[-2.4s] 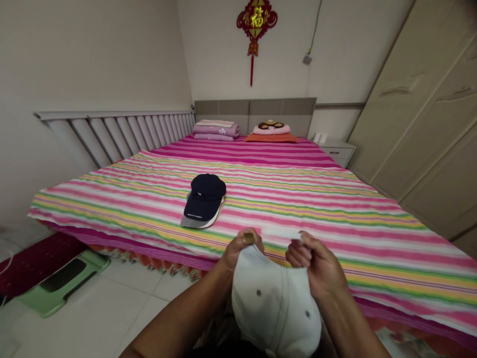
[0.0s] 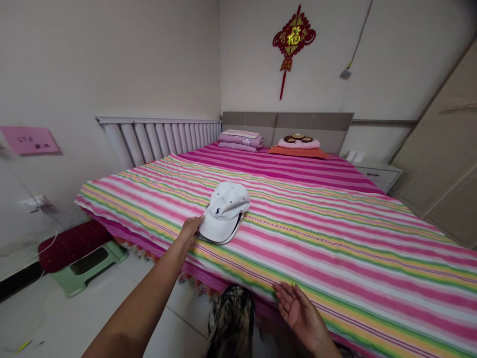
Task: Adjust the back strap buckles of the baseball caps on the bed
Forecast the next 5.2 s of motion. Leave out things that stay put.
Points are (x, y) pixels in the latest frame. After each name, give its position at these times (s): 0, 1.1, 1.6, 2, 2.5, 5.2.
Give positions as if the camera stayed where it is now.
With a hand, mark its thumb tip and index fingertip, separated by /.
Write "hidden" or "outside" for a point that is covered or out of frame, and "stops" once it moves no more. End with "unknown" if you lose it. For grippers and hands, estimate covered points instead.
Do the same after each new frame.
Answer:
white baseball cap: (226, 210) (244, 202) (245, 213) (242, 212) (242, 212) (249, 194)
left hand: (205, 218)/(205, 218) (225, 221)/(225, 214) (229, 230)/(228, 223) (227, 229)/(225, 223) (226, 228)/(225, 221) (240, 227)/(234, 211)
right hand: (292, 284)/(285, 283) (290, 284)/(284, 284) (291, 284)/(284, 285) (290, 283)/(284, 285) (290, 287)/(288, 292) outside/(281, 354)

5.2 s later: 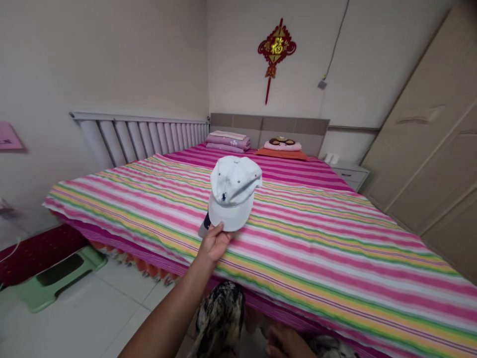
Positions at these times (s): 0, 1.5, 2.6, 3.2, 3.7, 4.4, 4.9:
white baseball cap: (233, 191) (292, 337) outside outside outside outside outside
left hand: (224, 222)/(219, 207) (243, 270)/(263, 276) (268, 293)/(271, 291) (281, 302)/(284, 278) (276, 301)/(282, 278) (278, 300)/(283, 283) (282, 317)/(278, 291)
right hand: (266, 351)/(262, 337) outside/(320, 321) outside/(339, 344) outside/(344, 356) outside/(336, 352) outside outside/(349, 357)

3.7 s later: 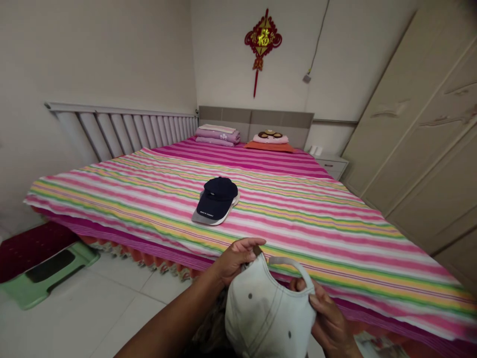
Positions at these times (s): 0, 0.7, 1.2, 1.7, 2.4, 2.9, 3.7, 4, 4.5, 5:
white baseball cap: (269, 312) (268, 313) (264, 315) (262, 311) (257, 312) (260, 311) (257, 310) (256, 306) (254, 309) (262, 318)
left hand: (257, 257)/(263, 242) (259, 257)/(264, 247) (262, 269)/(260, 253) (259, 264)/(265, 254) (254, 251)/(263, 252) (257, 254)/(267, 249) (257, 250)/(266, 248) (257, 250)/(266, 247) (257, 255)/(267, 251) (268, 270)/(281, 265)
right hand: (312, 293)/(301, 288) (318, 289)/(310, 289) (315, 283)/(307, 286) (312, 287)/(305, 286) (311, 284)/(306, 292) (310, 279)/(302, 286) (302, 278)/(294, 283) (297, 278)/(291, 285) (286, 275)/(279, 283) (278, 269)/(283, 284)

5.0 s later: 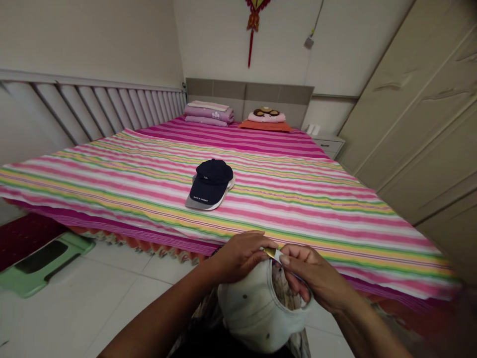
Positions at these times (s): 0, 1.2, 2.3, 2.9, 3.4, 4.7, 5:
white baseball cap: (262, 305) (263, 307) (257, 309) (252, 299) (249, 294) (261, 296) (262, 296)
left hand: (268, 256)/(281, 250) (270, 256)/(276, 234) (265, 257)/(263, 242) (260, 257)/(260, 243) (255, 250)/(254, 238) (256, 238)/(258, 243) (251, 238)/(250, 241)
right hand: (279, 256)/(283, 269) (277, 249)/(282, 262) (270, 246)/(271, 255) (267, 247)/(267, 258) (264, 249)/(263, 261) (262, 256)/(257, 248) (266, 258)/(262, 255)

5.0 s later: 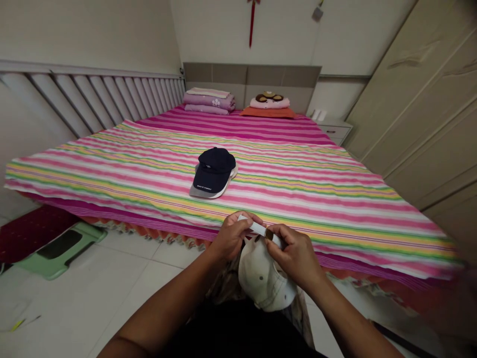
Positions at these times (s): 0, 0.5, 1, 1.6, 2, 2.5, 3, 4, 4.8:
white baseball cap: (266, 274) (266, 279) (264, 285) (270, 290) (268, 289) (266, 291) (266, 287) (263, 288) (264, 285)
left hand: (254, 221)/(254, 224) (266, 228)/(268, 234) (265, 244)/(260, 248) (273, 240)/(270, 248) (268, 236)/(268, 247) (276, 257)/(272, 245) (278, 256)/(275, 241) (271, 256)/(268, 243) (268, 237)/(259, 247)
right hand: (270, 240)/(265, 238) (267, 241)/(266, 241) (280, 248)/(282, 262) (276, 248)/(277, 259) (272, 247)/(277, 258) (274, 248)/(279, 259) (277, 242)/(285, 256) (273, 243)/(286, 258) (276, 238)/(276, 249)

